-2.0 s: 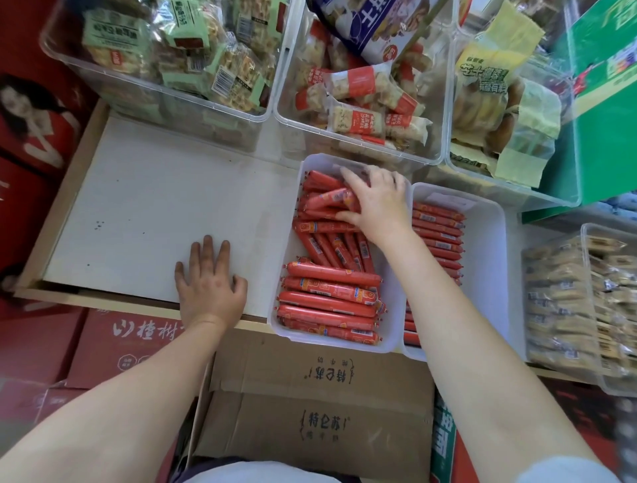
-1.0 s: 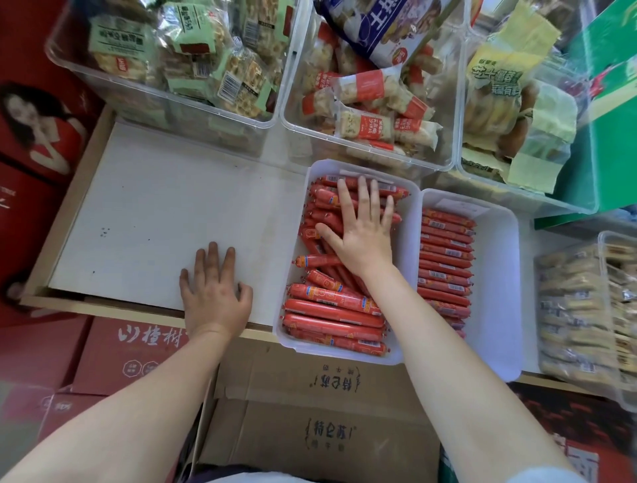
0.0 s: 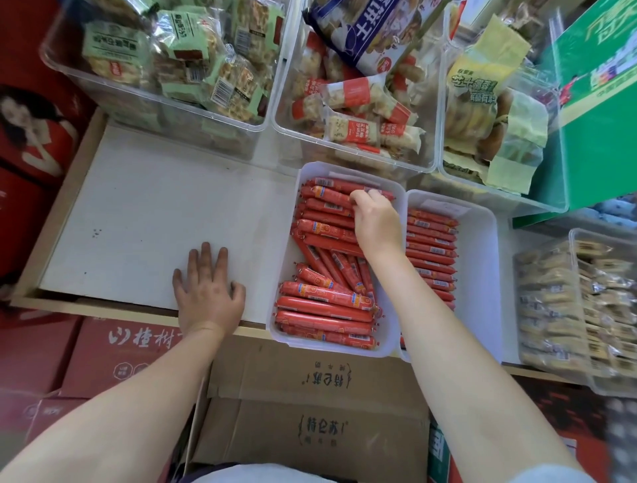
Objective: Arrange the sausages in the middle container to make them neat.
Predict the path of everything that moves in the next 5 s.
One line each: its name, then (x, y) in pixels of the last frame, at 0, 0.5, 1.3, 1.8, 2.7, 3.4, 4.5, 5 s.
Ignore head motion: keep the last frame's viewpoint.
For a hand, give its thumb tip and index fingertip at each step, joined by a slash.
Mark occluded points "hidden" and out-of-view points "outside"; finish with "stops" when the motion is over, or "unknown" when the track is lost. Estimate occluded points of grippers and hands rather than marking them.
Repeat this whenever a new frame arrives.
bunch of red sausages: (334, 259) (335, 258) (326, 259) (335, 267) (337, 276) stops
right hand: (361, 207)/(353, 204) (316, 264)/(356, 259) (322, 267)/(340, 263) (332, 277)/(334, 269) (302, 301)/(315, 265) (340, 263)/(349, 267) (307, 327)/(323, 258) (334, 271)/(353, 237)

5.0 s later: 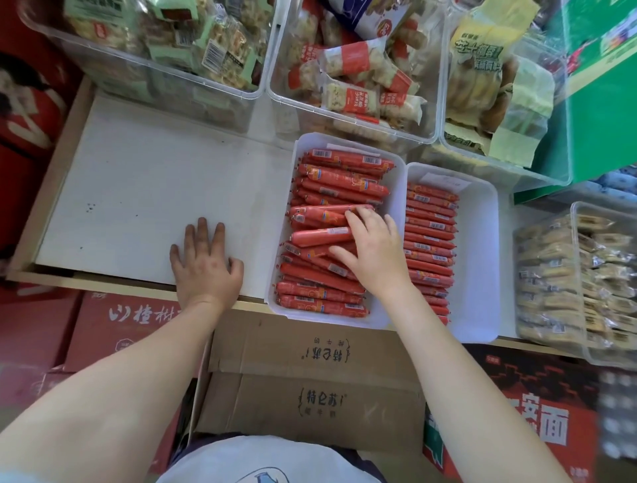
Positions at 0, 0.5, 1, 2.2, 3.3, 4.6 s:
right hand: (333, 245)/(352, 211) (304, 241)/(334, 211) (304, 259)/(330, 207) (314, 262)/(325, 190) (310, 248)/(307, 215) (310, 243)/(325, 204)

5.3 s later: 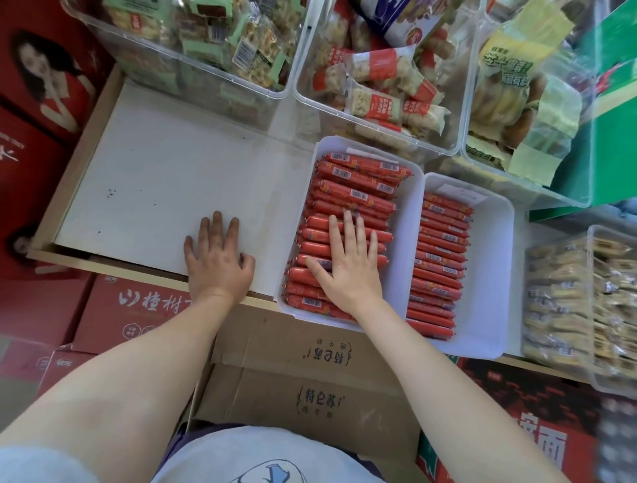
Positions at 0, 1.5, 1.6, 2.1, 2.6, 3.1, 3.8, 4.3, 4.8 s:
right hand: (310, 256)/(336, 216) (328, 200)/(351, 166) (324, 214)/(344, 178) (349, 190)/(379, 170) (349, 191)/(365, 182) (329, 203)/(355, 175) (323, 230)/(355, 192) (335, 207)/(380, 180) (320, 219)/(364, 178)

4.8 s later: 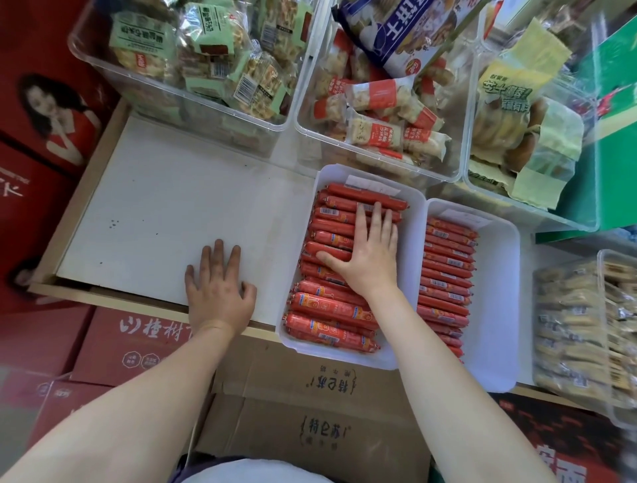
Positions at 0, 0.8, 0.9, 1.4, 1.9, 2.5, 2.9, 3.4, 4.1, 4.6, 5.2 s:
left hand: (241, 282)/(230, 246) (240, 282)/(229, 247) (240, 283)/(231, 247) (241, 283)/(230, 248) (241, 282)/(231, 246) (241, 281)/(230, 246) (241, 281)/(231, 245) (242, 281)/(230, 244) (242, 281)/(231, 245) (242, 281)/(230, 246) (259, 286)/(244, 251)
right hand: (321, 247)/(366, 205) (340, 216)/(375, 200) (332, 221)/(372, 201) (319, 244)/(351, 195) (318, 271)/(348, 220) (319, 323)/(326, 255) (336, 282)/(337, 249) (324, 265)/(343, 227) (330, 287)/(342, 269) (313, 289)/(342, 239) (369, 323)/(361, 319)

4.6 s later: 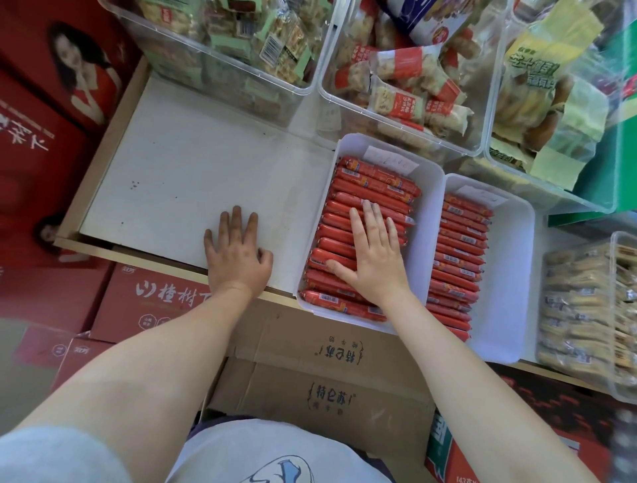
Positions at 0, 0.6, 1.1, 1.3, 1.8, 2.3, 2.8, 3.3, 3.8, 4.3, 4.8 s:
left hand: (259, 248)/(247, 213) (277, 251)/(263, 217) (325, 338)/(325, 294) (335, 339)/(330, 289) (348, 254)/(328, 205) (349, 254)/(328, 203) (351, 258)/(330, 204) (355, 258)/(334, 204) stops
right hand: (329, 257)/(359, 210) (384, 291)/(375, 287) (354, 315)/(352, 300) (358, 316)/(356, 306) (382, 245)/(424, 219) (375, 216)/(422, 197) (374, 193)/(429, 183) (367, 182)/(421, 178) (368, 191)/(390, 167) (381, 179)/(384, 173) (395, 190)/(419, 184)

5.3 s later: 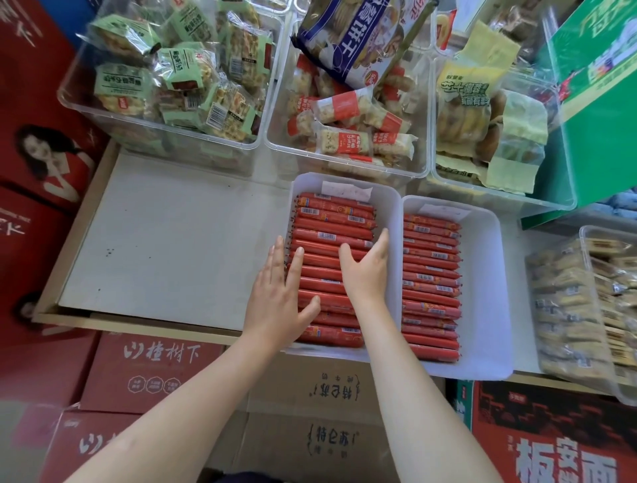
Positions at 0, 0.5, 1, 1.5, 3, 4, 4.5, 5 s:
left hand: (319, 293)/(296, 244) (323, 295)/(292, 242) (325, 356)/(279, 273) (327, 355)/(285, 272) (304, 349)/(271, 281) (306, 347)/(271, 281) (307, 349)/(271, 281) (314, 351)/(275, 275)
right hand: (347, 243)/(388, 231) (349, 271)/(385, 257) (349, 287)/(378, 263) (353, 263)/(385, 249) (328, 299)/(384, 293) (322, 308)/(376, 306) (329, 301)/(378, 306) (343, 290)/(388, 284)

